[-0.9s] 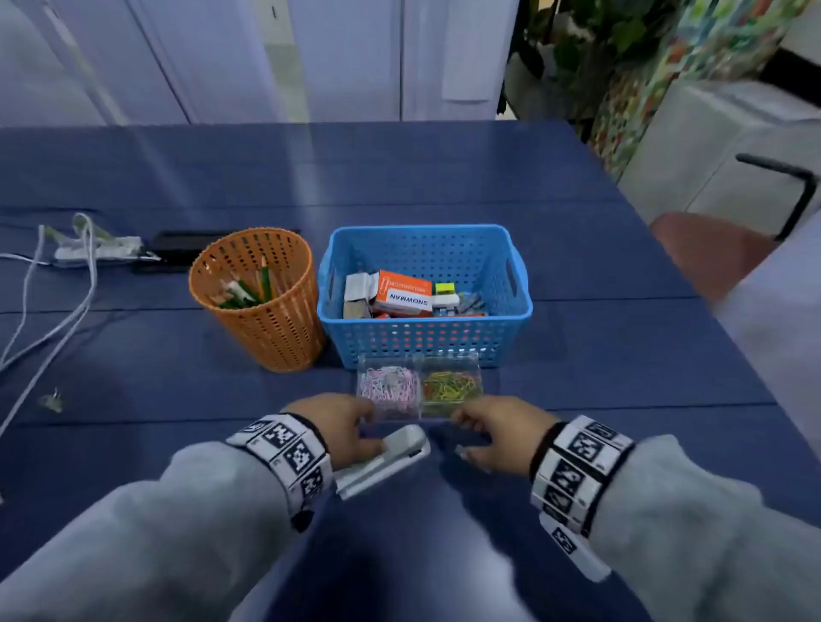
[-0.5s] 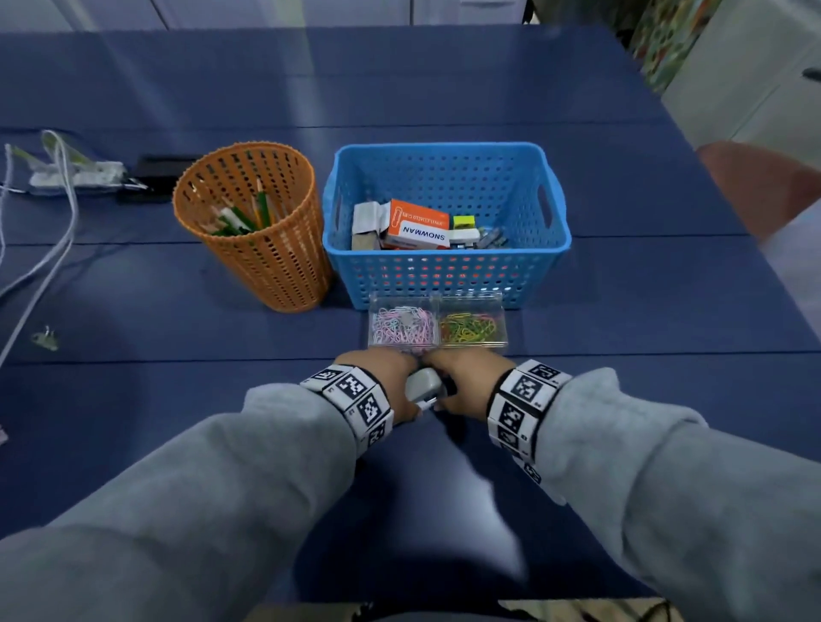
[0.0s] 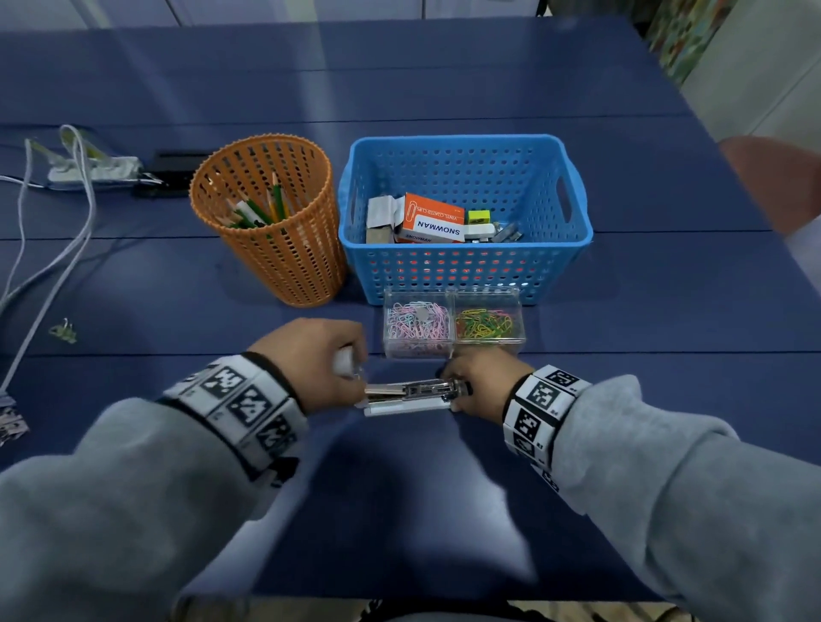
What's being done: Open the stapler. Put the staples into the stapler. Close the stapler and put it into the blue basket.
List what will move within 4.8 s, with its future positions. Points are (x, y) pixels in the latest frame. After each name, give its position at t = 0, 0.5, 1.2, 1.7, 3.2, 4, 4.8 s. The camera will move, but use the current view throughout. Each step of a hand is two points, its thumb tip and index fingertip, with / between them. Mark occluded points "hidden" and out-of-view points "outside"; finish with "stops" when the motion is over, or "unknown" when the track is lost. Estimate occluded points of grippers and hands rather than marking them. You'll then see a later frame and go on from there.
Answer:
white stapler: (404, 394) (392, 395) (405, 395) (406, 394) (392, 393) (439, 394) (446, 386)
strip of staples: hidden hidden (507, 399) (483, 377) hidden hidden hidden
left hand: (361, 388)/(360, 370) (304, 413)/(319, 385) (359, 409)/(377, 380) (360, 410)/(377, 380) (317, 404)/(312, 387) (417, 421)/(426, 376) (425, 394)/(430, 368)
right hand: (451, 406)/(442, 379) (446, 408)/(442, 385) (510, 421)/(521, 398) (488, 384)/(479, 374) (448, 395)/(450, 375) (450, 423)/(457, 373) (455, 372)/(456, 392)

